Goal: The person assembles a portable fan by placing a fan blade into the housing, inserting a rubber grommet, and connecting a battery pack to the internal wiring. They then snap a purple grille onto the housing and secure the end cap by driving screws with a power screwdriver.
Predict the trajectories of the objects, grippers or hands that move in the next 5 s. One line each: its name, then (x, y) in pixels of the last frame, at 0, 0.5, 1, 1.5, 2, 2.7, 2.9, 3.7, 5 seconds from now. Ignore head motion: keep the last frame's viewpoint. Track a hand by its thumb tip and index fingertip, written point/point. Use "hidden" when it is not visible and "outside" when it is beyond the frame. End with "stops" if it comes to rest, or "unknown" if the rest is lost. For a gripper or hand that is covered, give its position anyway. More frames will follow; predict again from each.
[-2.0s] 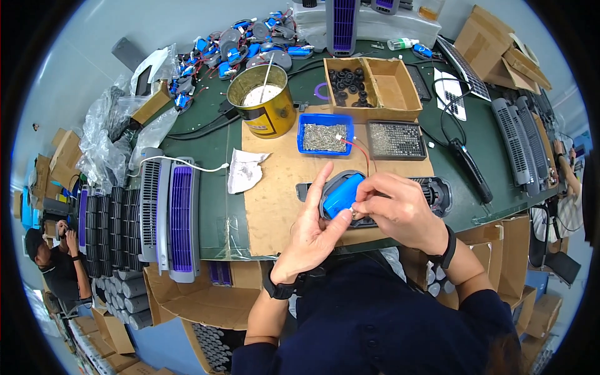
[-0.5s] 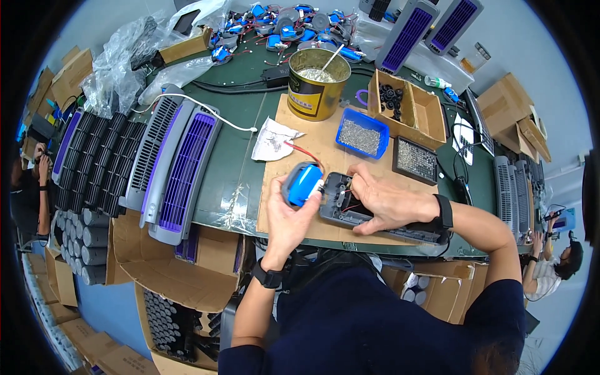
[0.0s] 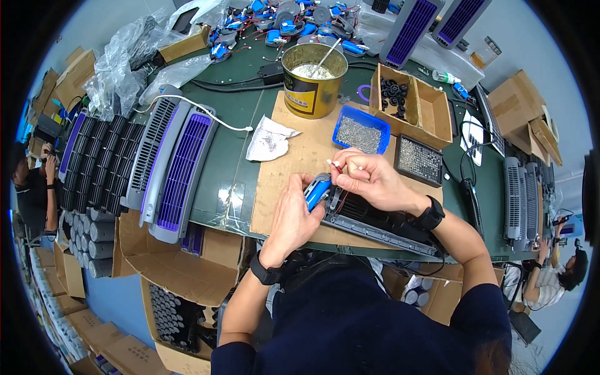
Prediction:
gray end cap with blue battery pack: (317, 191) (319, 188) (322, 191) (319, 194) (320, 196) (319, 196) (319, 197) (328, 195) (507, 217)
gray fan housing with black blade: (382, 217) (381, 219) (379, 222) (379, 224) (377, 225) (378, 222) (377, 223) (382, 223) (464, 209)
left hand: (319, 203)/(308, 181) (327, 193)/(320, 170) (315, 178)/(320, 168) (339, 222)/(321, 163) (341, 237)/(325, 166) (341, 237)/(322, 162) (341, 238)/(324, 165) (348, 238)/(331, 163) (469, 243)/(519, 200)
right hand: (335, 184)/(365, 180) (337, 197)/(331, 189) (339, 200)/(329, 193) (344, 208)/(339, 200) (349, 214)/(329, 211) (341, 215)/(338, 204) (342, 214)/(335, 202) (350, 216)/(333, 212) (519, 244)/(507, 171)

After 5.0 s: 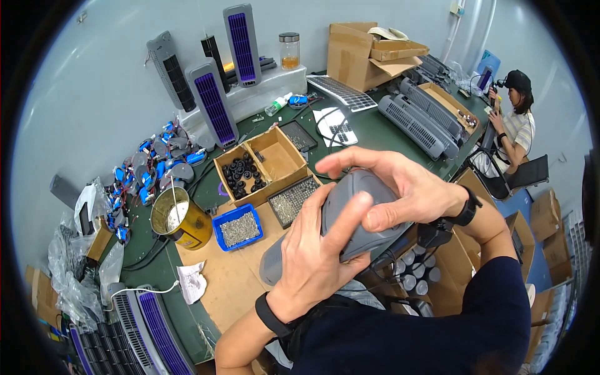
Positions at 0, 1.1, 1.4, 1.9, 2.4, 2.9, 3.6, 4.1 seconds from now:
gray end cap with blue battery pack: (356, 206) (311, 250) stops
gray fan housing with black blade: (305, 246) (261, 277) (261, 276) (261, 278) stops
black power screwdriver: hidden (332, 147) (324, 154) (326, 155) (350, 142) (331, 152) (330, 154) (355, 151)
left hand: (361, 242)/(348, 187) (308, 275)/(310, 231) stops
right hand: (367, 232)/(324, 170) (355, 134)/(307, 141) (341, 140)/(300, 150) (342, 146)/(300, 155) (388, 135)/(313, 124) (353, 142)/(309, 145) (349, 144)/(305, 148) (396, 135)/(326, 126)

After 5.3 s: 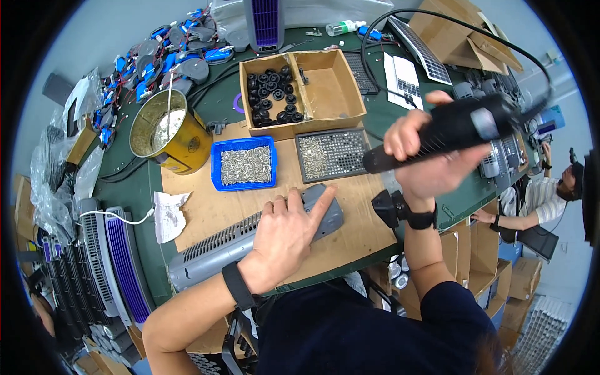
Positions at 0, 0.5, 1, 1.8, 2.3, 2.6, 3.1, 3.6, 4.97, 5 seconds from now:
gray end cap with blue battery pack: (328, 211) (306, 284) (305, 288) (310, 290) (309, 290) (309, 288) (308, 290) (309, 289) stops
black power screwdriver: (442, 131) (407, 120) (402, 124) (402, 121) (398, 121) (444, 131) (399, 123) (403, 124) (452, 160) (450, 165)
left hand: (301, 244)/(328, 187) (306, 319)/(301, 242) (315, 316)/(294, 253) (322, 321)/(302, 257) (321, 320)/(300, 257) (321, 320)/(300, 257) (321, 321)/(300, 258) (321, 321)/(301, 257) (322, 323)/(304, 260) (322, 322)/(306, 259)
right hand: (496, 156)/(427, 93) (445, 127)/(382, 99) (442, 134)/(373, 103) (444, 123)/(379, 98) (439, 127)/(371, 102) (492, 152)/(420, 88) (440, 127)/(374, 101) (450, 132)/(376, 99) (519, 173)/(464, 106) (519, 172)/(464, 108)

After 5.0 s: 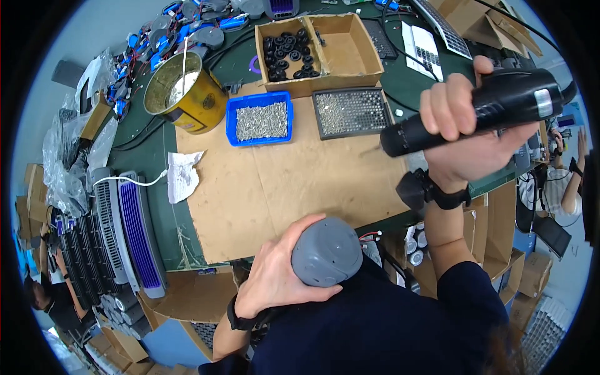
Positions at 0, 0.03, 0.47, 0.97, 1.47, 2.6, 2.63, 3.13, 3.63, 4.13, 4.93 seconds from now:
gray end cap with blue battery pack: (327, 251) (326, 251) (326, 257) (325, 257) (329, 255) (332, 252) (331, 252) (324, 253) (324, 255) (322, 259) (122, 274)
black power screwdriver: (473, 112) (471, 116) (442, 135) (426, 132) (427, 133) (413, 76) (420, 76) (453, 159) (443, 162) (441, 180) (437, 128)
left hand: (334, 288)/(319, 218) (334, 288)/(321, 217) (335, 288)/(324, 217) (335, 287)/(325, 218) (335, 285)/(328, 219) (336, 288)/(326, 219) (336, 288)/(326, 219) (334, 284)/(328, 214) (334, 286)/(328, 217) (332, 286)/(329, 219) (164, 291)/(141, 226)
right hand: (542, 135)/(480, 54) (541, 132)/(480, 55) (510, 114)/(435, 75) (494, 108)/(411, 90) (487, 110)/(420, 112) (461, 82)/(384, 54) (471, 86)/(391, 51) (520, 115)/(475, 98) (507, 131)/(450, 118) (511, 150)/(458, 167) (445, 145)/(447, 119)

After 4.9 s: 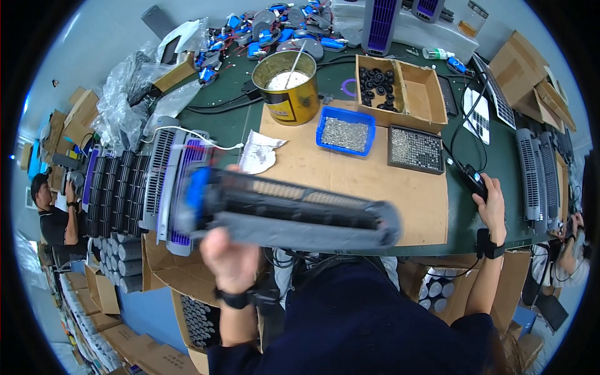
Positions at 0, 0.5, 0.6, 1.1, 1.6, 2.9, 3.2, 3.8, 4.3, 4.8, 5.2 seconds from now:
gray end cap with blue battery pack: (192, 199) (305, 200) (307, 198) (295, 193) (302, 195) stops
gray fan housing with black blade: (292, 212) (379, 205) (382, 204) (378, 200) (380, 200) (387, 202) stops
black power screwdriver: (474, 182) (481, 194) stops
gray panel with purple grille: (170, 184) (170, 184) (170, 184) (170, 184) (170, 184) (152, 193) (212, 215) (216, 207) (265, 117) (255, 126) (253, 129)
left hand: (226, 234)/(216, 174) (329, 234)/(306, 181) (331, 230)/(311, 181) (313, 227)/(317, 194) (298, 227)/(312, 202) (128, 227)/(124, 221) (148, 256)/(146, 243) (333, 224)/(277, 141) (329, 229)/(337, 168) (261, 183)/(300, 143) (262, 187)/(303, 148)
right hand: (478, 197)/(484, 175) (364, 227)/(360, 220) (328, 221)/(323, 210) (347, 194)/(347, 194) (348, 195)/(349, 197) (348, 188)/(345, 181) (335, 181)/(320, 173) (324, 181)/(308, 183) (356, 196)/(349, 187) (328, 201)/(325, 195) (319, 212)/(312, 203)

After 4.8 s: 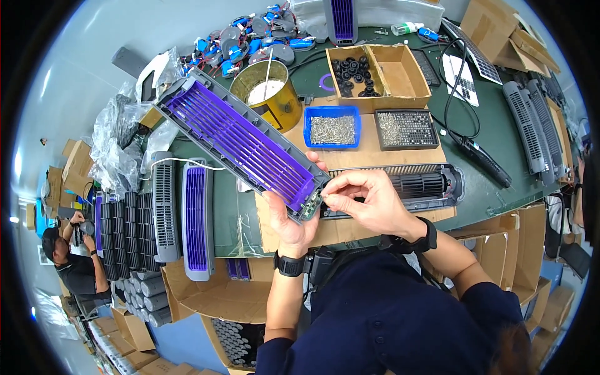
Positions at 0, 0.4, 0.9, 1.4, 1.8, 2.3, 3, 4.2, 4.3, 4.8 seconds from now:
gray panel with purple grille: (244, 143) (242, 146) (241, 148) (238, 149) (231, 141) (222, 137) (249, 125) (229, 194) (227, 194) (201, 170)
left hand: (259, 197)/(291, 150) (261, 201)/(294, 154) (258, 200)/(287, 152) (265, 206)/(291, 155) (282, 217)/(293, 155) (315, 226)/(317, 160) (298, 209)/(305, 153) (276, 223)/(254, 192) (275, 224)/(251, 188) (245, 212)/(259, 154)
right hand: (329, 200)/(325, 195) (322, 213)/(313, 206) (331, 204)/(315, 200) (328, 201)/(337, 184) (326, 197)/(340, 175) (326, 197)/(340, 174) (327, 207)/(314, 187) (307, 183)/(298, 175) (309, 173)/(302, 165) (321, 158)/(316, 153)

